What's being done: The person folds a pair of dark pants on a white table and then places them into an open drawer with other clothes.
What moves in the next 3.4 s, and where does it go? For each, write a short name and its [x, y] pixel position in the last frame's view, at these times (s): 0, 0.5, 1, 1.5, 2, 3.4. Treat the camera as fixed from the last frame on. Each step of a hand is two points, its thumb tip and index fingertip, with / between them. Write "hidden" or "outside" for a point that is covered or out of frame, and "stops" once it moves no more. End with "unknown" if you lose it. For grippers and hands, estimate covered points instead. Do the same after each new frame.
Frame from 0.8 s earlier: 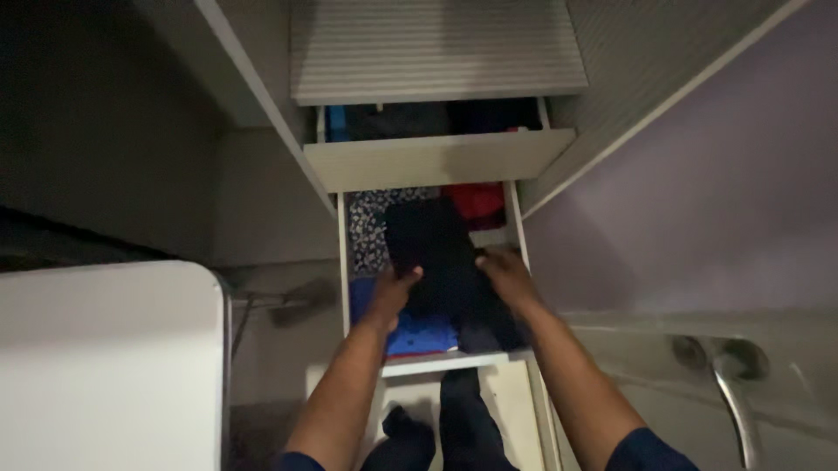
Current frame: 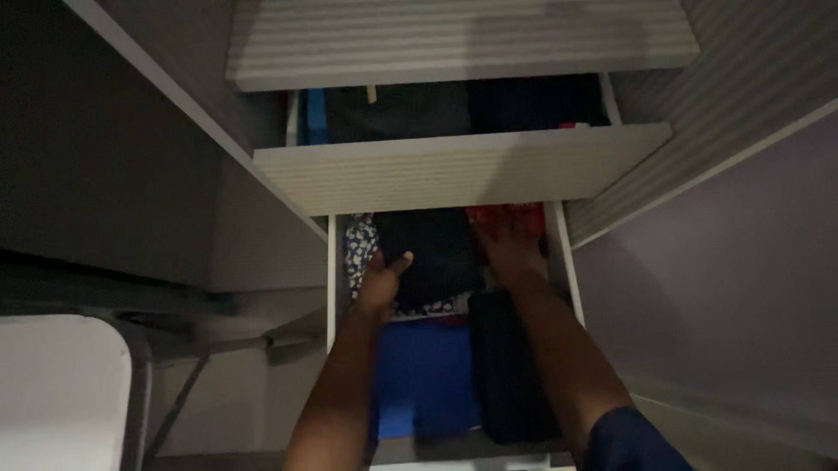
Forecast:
folded dark pants: [427, 256] [443, 250] [474, 279] [477, 283] [489, 271] [453, 468]
red garment with white print: [507, 225] [513, 218] [486, 230] [491, 231] [490, 220] [443, 426]
left hand: [410, 256]/[397, 242] [429, 247]/[420, 234] [460, 248]/[462, 241] [460, 249]/[464, 245] [485, 251]/[479, 221] outside/[290, 445]
right hand: [493, 259]/[476, 222] [509, 238]/[521, 194] [485, 275]/[486, 221] [478, 272]/[490, 225] [475, 280]/[489, 227] outside/[549, 436]

